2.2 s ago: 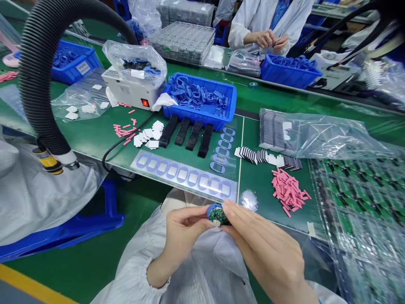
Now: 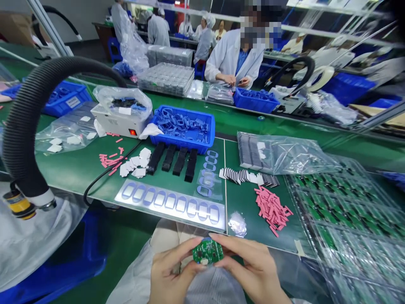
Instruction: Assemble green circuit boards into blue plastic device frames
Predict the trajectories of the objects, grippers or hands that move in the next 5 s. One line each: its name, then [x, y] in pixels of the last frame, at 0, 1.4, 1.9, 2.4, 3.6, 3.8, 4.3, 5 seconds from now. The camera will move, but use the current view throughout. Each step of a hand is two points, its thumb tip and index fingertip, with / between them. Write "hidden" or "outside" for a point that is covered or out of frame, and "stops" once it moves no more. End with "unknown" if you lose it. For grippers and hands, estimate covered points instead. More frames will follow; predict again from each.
blue frame with green circuit board: [208, 252] [299, 108] stops
dark LCD glass panel: hidden hidden [193, 177] [197, 205] [218, 263] [220, 264] [225, 265] [209, 245]
right hand: [214, 261]/[209, 239] [186, 176]/[191, 175] [193, 176]/[196, 175] [195, 191]/[195, 202] [232, 248]/[227, 257] [231, 247]/[228, 256] [240, 262]/[237, 272] [245, 233]/[239, 222]

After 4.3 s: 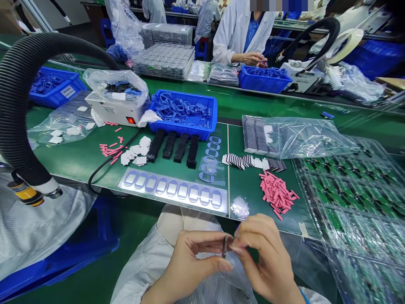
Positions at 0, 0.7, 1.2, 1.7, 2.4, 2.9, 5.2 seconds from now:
dark LCD glass panel: [225, 247] [209, 228] [232, 270] [229, 258] [230, 257] [218, 241] [234, 195]
left hand: [236, 268]/[232, 238] [214, 235]/[212, 220] [211, 262]/[249, 276] [227, 265]/[236, 246] [233, 267]/[237, 245] [220, 246]/[219, 227] [197, 121]/[197, 110]
right hand: [240, 243]/[236, 253] [246, 217]/[241, 206] [229, 287]/[228, 257] [245, 244]/[241, 253] [239, 242]/[237, 252] [251, 248]/[247, 257] [238, 195]/[230, 191]

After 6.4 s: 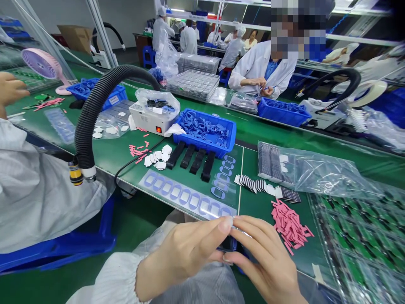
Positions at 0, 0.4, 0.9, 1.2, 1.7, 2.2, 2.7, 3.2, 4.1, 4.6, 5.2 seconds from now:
dark LCD glass panel: [226, 243] [222, 241] [223, 235] [210, 234] [209, 246] [230, 257] [230, 261] [230, 263] [193, 255] [123, 237] [68, 223]
blue plastic device frame: [228, 244] [222, 241] [223, 236] [210, 235] [209, 247] [230, 258] [231, 263] [230, 264] [193, 257] [123, 238] [68, 223]
white backlight plate: hidden hidden hidden hidden [270, 185] [232, 239] [235, 248] [239, 250] [206, 244] [145, 220] [98, 202]
left hand: [228, 256]/[227, 219] [230, 269]/[224, 214] [221, 244]/[222, 220] [205, 233]/[211, 222] [205, 245]/[213, 232] [225, 252]/[240, 250] [224, 252]/[239, 260] [224, 252]/[239, 258] [186, 245]/[199, 249] unknown
right hand: [231, 254]/[228, 231] [230, 252]/[229, 232] [225, 250]/[225, 230] [261, 205]/[261, 195] [269, 186]/[266, 176] [240, 250]/[226, 233] [236, 257]/[224, 237] [238, 263]/[239, 237] [223, 245]/[213, 252] unknown

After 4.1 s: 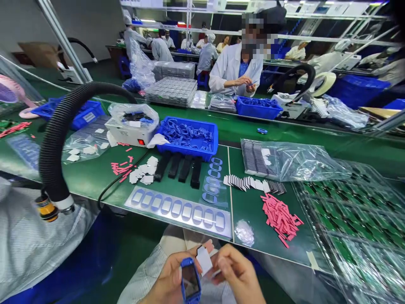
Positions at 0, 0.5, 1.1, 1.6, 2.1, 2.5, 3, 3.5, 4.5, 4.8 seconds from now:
dark LCD glass panel: [190, 279] [112, 274] [46, 269] [65, 258] [68, 237] [99, 254] [131, 273] hidden hidden hidden
blue plastic device frame: [190, 281] [112, 275] [46, 270] [65, 258] [68, 237] [99, 254] [131, 275] [171, 271] [197, 260] [203, 261]
white backlight plate: [204, 260] [137, 246] [83, 234] [85, 228] [88, 237] [128, 249] [177, 256] [183, 276] [197, 257] [202, 258]
pink connector strip: hidden hidden hidden hidden hidden hidden hidden hidden [286, 240] [275, 238]

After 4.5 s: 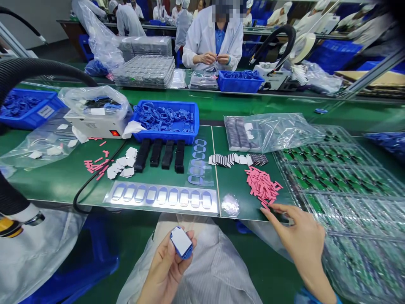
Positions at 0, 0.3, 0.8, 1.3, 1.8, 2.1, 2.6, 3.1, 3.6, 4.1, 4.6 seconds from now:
dark LCD glass panel: hidden hidden hidden hidden hidden hidden hidden hidden [166, 243] [184, 218] [180, 262]
blue plastic device frame: [181, 243] [186, 244] [188, 249] [184, 253] [179, 252] [181, 245] [180, 254] [189, 246] [166, 243] [184, 218] [180, 262]
white backlight plate: [181, 241] [185, 241] [187, 246] [183, 250] [179, 249] [181, 244] [180, 254] [184, 247] hidden hidden hidden
pink connector strip: [265, 207] [255, 207] [203, 252] [193, 260] [185, 263] [192, 249] [193, 253] hidden hidden hidden hidden
blue-bordered clear lens cover: hidden hidden hidden hidden hidden hidden hidden hidden [202, 203] [202, 203] [188, 207]
left hand: [176, 239]/[180, 228] [179, 236]/[185, 228] [180, 244]/[189, 230] [176, 246]/[186, 233] [172, 245]/[183, 231] [173, 252]/[177, 227] [174, 266]/[175, 238] [176, 267]/[190, 249] [164, 242]/[173, 229] [180, 213]/[187, 205] [175, 262]/[183, 250]
right hand: [264, 208]/[270, 208] [259, 212]/[258, 213] [219, 245]/[207, 250] [212, 249]/[197, 253] [207, 262]/[193, 254] [191, 262]/[191, 236] [192, 266]/[187, 238] [191, 255]/[186, 239] [202, 235]/[202, 219] [211, 229]/[208, 214] [191, 214]/[186, 198]

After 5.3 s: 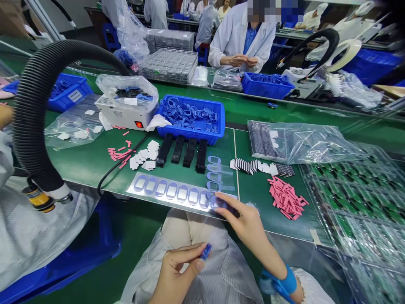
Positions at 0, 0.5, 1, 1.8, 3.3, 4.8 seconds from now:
dark LCD glass panel: hidden hidden [80, 287] [96, 216] [170, 248] [43, 290]
blue plastic device frame: [206, 252] [203, 221] [81, 287] [96, 216] [170, 249] [43, 290]
blue-bordered clear lens cover: [216, 202] [256, 182] [122, 228] [107, 211] [212, 252] [82, 216]
left hand: [205, 256]/[209, 245] [203, 221]/[207, 211] [78, 287]/[83, 271] [90, 218]/[93, 208] [161, 241]/[176, 231] [34, 298]/[25, 282]
right hand: [218, 206]/[214, 195] [255, 186]/[247, 175] [126, 224]/[117, 225] [103, 211]/[99, 211] [221, 239]/[202, 240] [74, 222]/[75, 215]

